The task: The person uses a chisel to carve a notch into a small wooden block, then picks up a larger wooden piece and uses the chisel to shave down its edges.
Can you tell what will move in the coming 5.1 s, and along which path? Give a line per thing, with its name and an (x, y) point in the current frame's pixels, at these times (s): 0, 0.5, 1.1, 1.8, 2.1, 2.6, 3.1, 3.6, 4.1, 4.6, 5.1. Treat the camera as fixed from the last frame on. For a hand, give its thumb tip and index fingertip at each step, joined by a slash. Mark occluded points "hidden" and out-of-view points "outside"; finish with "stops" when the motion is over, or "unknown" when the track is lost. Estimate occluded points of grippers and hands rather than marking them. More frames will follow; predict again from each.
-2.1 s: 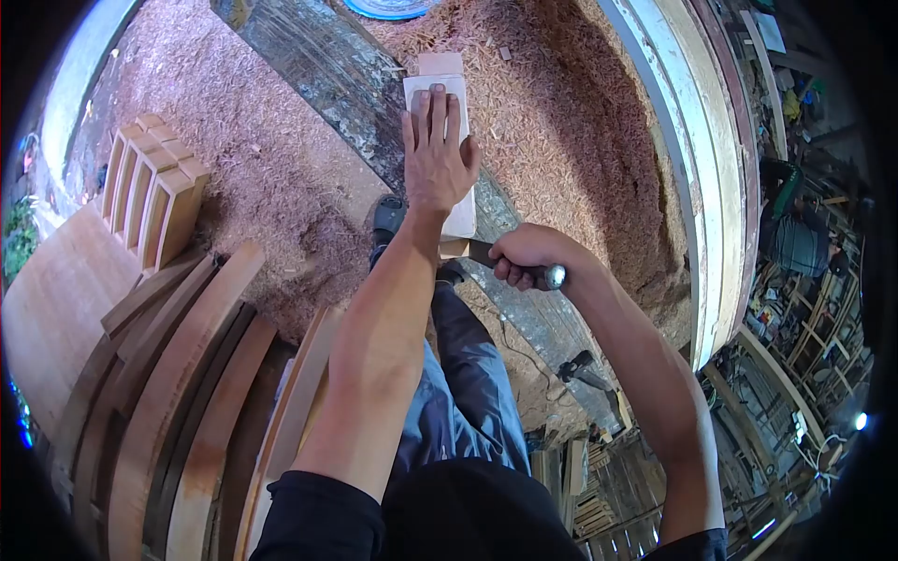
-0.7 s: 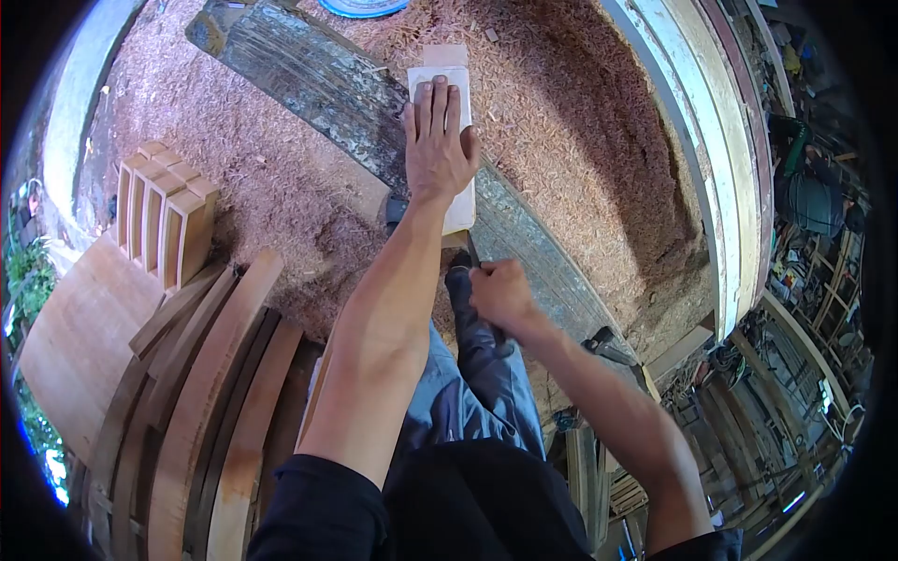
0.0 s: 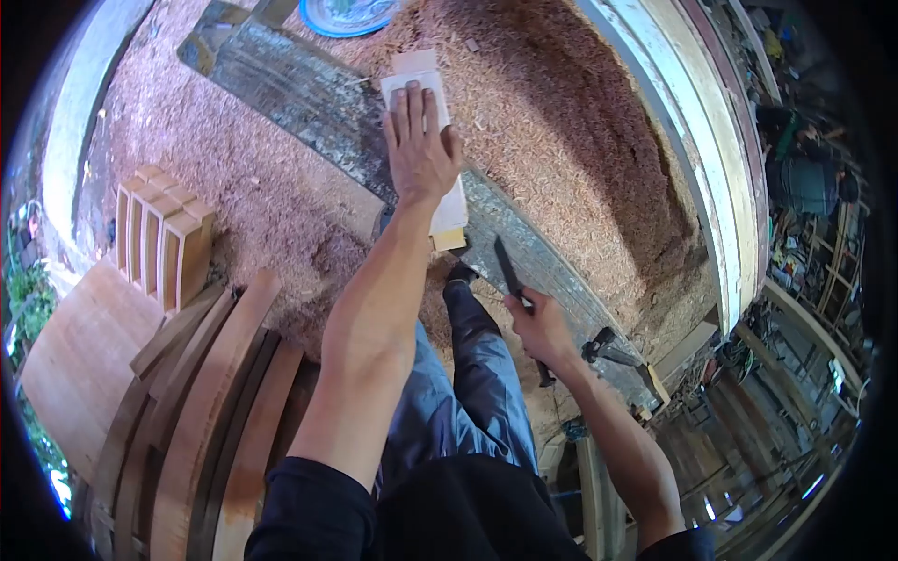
dark-handled chisel: (522, 306) (529, 307) (526, 278) (537, 268) (533, 270) (525, 291) (529, 288) (499, 270) (501, 270) (500, 265) (503, 263)
left hand: (452, 128)/(426, 90) (439, 127)/(397, 103) unknown
right hand: (511, 296)/(515, 304) (527, 289)/(521, 288) (513, 263)/(513, 264) (526, 250)/(526, 262) (522, 254)/(519, 266) (520, 280)/(516, 286) (527, 277)/(520, 277) (501, 268)/(503, 254) (510, 263)/(502, 260) (508, 258)/(502, 256) (513, 256)/(505, 258)

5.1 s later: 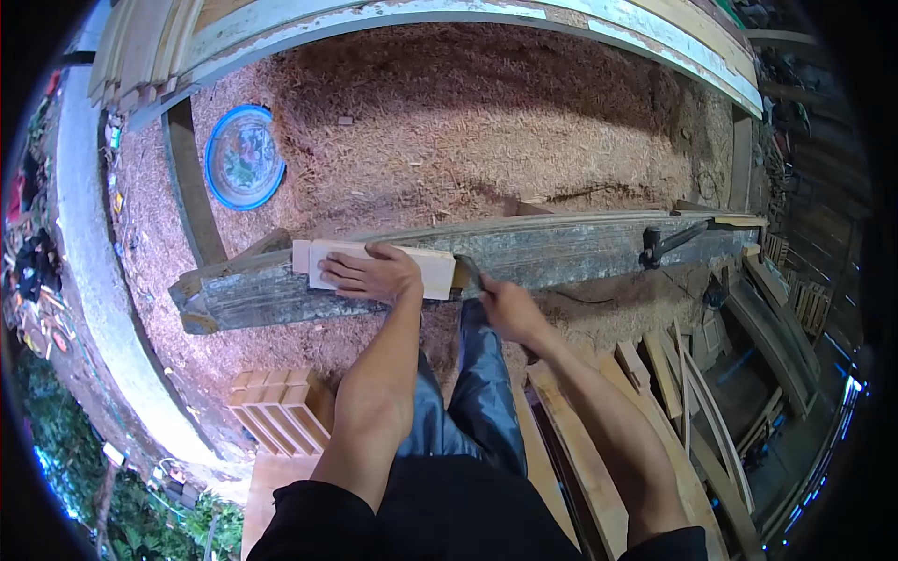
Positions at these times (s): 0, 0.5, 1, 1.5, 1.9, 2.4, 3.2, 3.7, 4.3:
pale wooden board with tenons: (379, 271) (384, 266) (392, 287) (387, 283) (387, 285) (390, 277) (398, 270) stops
dark-handled chisel: (488, 296) (492, 299) (509, 329) (471, 328) (494, 361) (490, 367) (426, 314) (417, 302) (419, 294)
left hand: (369, 243)/(328, 253) (424, 274)/(396, 238) (414, 286)/(430, 262) (394, 290)/(404, 263) (394, 286)/(403, 257) (393, 290)/(403, 260) (366, 298)/(390, 259) (388, 306)/(393, 255) (384, 305)/(389, 256)
right hand: (490, 286)/(490, 288) (488, 304)/(488, 307) (509, 348)/(521, 314) (463, 357)/(482, 324) (497, 361)/(481, 357) (494, 383)/(488, 375) (414, 336)/(436, 324) (390, 318)/(419, 308) (389, 311)/(415, 300)

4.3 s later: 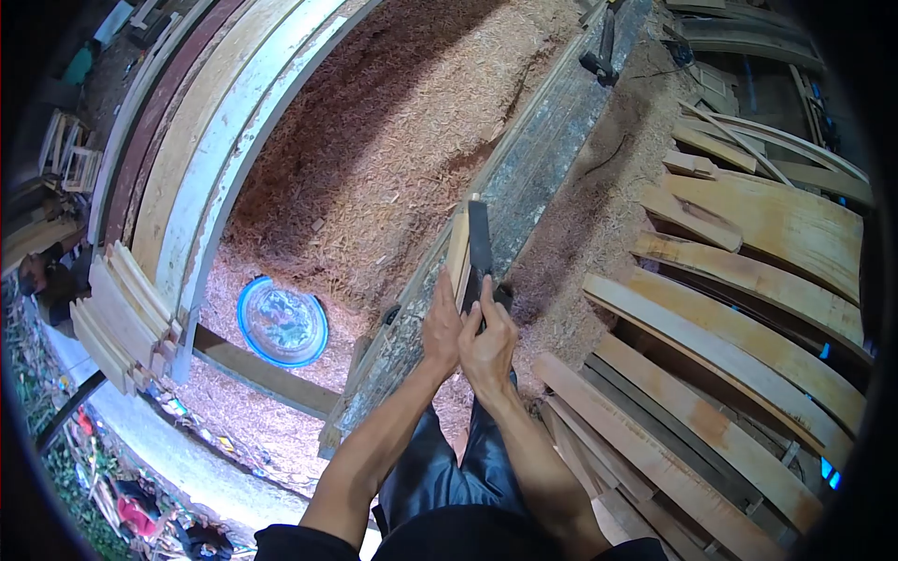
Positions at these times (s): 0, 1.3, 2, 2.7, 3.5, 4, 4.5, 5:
pale wooden board with tenons: (456, 266) (464, 270) (466, 271) (462, 269) (505, 351) (586, 486) outside outside
dark-handled chisel: (483, 269) (495, 271) (517, 276) (501, 273) (601, 280) (619, 375) (552, 495) (447, 414)
left hand: (472, 306)/(440, 270) (483, 311)/(447, 274) (467, 312)/(448, 270) (480, 302)/(457, 271) (507, 389)/(484, 341) (598, 505)/(579, 461) unknown
right hand: (476, 303)/(485, 277) (487, 308)/(495, 281) (530, 302)/(532, 276) (498, 306)/(507, 280) (580, 301)/(568, 295) (571, 439)/(588, 413) (546, 508)/(547, 492) (469, 437)/(471, 416)

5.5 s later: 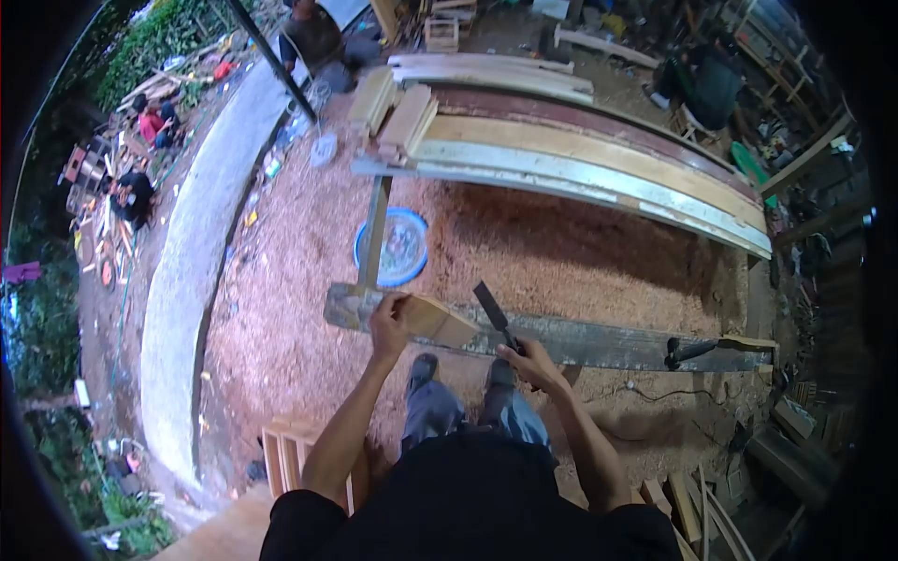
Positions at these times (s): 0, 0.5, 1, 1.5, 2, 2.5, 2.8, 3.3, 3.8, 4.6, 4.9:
pale wooden board with tenons: (439, 323) (427, 356) (436, 354) (451, 348) (466, 337) (503, 322) (502, 324) (502, 322) (503, 324) (512, 320) (512, 318)
dark-handled chisel: (501, 321) (524, 347) (507, 324) (522, 325) (542, 341) (554, 358) (579, 302) (572, 297) (585, 315) (575, 335) (588, 338)
left hand: (414, 306)/(408, 298) (376, 374)/(374, 375) (390, 368)/(379, 358) (401, 351)/(390, 336) (449, 356)/(445, 320) (501, 341)/(499, 309) (512, 302)/(499, 298) (507, 300)/(502, 306) (528, 325)/(517, 303) (527, 325)/(506, 294) (529, 325)/(512, 293)
right hand: (500, 348)/(511, 355) (517, 373)/(527, 377) (504, 348)/(510, 344) (515, 349)/(517, 343) (533, 355)/(534, 363) (547, 372)/(544, 377) (574, 322)/(573, 314) (576, 302)/(579, 306) (580, 328)/(583, 336) (582, 347)/(586, 350) (591, 354)/(594, 359)

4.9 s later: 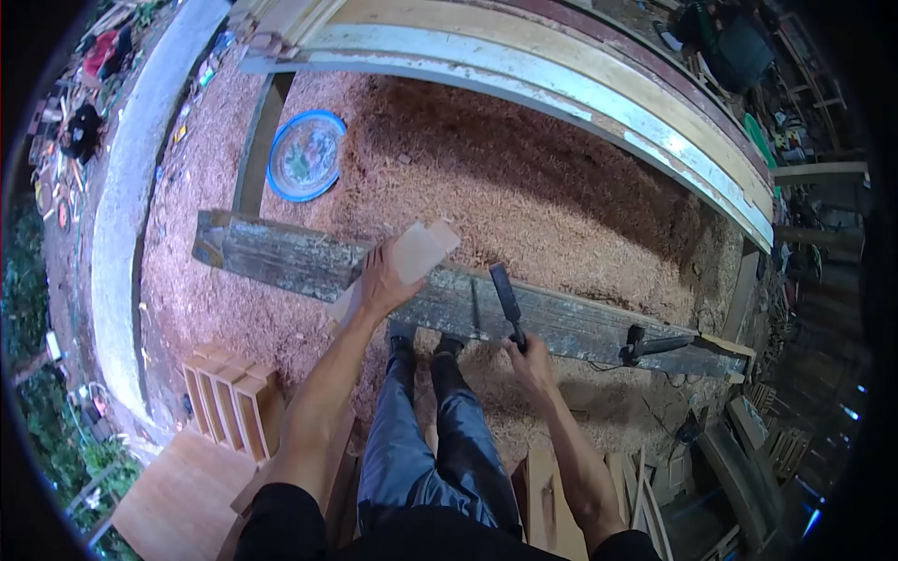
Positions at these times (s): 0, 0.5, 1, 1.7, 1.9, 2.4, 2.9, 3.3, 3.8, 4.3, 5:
pale wooden board with tenons: (396, 269) (422, 324) (420, 341) (412, 309) (391, 328) (393, 334) (375, 350) (382, 337) (425, 325) (429, 327) (410, 328)
dark-handled chisel: (511, 311) (506, 287) (457, 301) (453, 249) (492, 269) (428, 276) (393, 305) (441, 332) (492, 349) (483, 356) (453, 357)
left hand: (422, 280)/(398, 232) (441, 339)/(407, 294) (402, 346)/(413, 320) (391, 324)/(398, 298) (375, 308)/(392, 283) (392, 339)/(402, 310) (401, 371)/(387, 328) (369, 330)/(378, 299) (412, 313)/(425, 275) (418, 310)/(422, 274) (390, 312)/(393, 281)
right hand: (510, 336)/(515, 343) (477, 341)/(471, 310) (452, 351)/(465, 324) (446, 295)/(463, 292) (457, 307)/(472, 308) (415, 331)/(427, 311) (396, 356)/(406, 336) (451, 368)/(453, 355) (499, 380)/(497, 370) (484, 386)/(485, 374) (465, 394)/(466, 374)

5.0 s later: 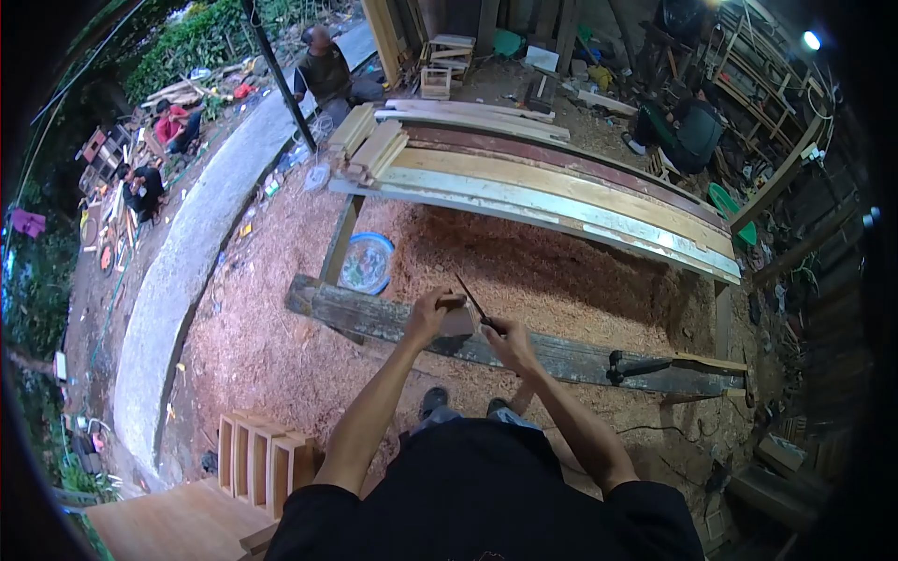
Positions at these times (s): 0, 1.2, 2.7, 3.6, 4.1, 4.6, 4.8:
pale wooden board with tenons: (455, 317) (472, 343) (508, 330) (617, 408) (671, 445) (713, 434) (725, 429)
dark-handled chisel: (478, 309) (536, 321) (587, 315) (636, 455) (685, 482) (732, 463) (738, 458)
left hand: (444, 307)/(447, 290) (472, 348)/(482, 335) (518, 345)/(535, 307) (577, 384)/(612, 365) (647, 431)/(663, 419) (683, 432)/(700, 407) (706, 425)/(717, 404)
right hand: (485, 328)/(485, 324) (527, 320)/(525, 335) (577, 307)/(569, 321) (634, 442)/(627, 447) (687, 470)/(679, 477) (733, 453)/(728, 459) (738, 448)/(734, 454)

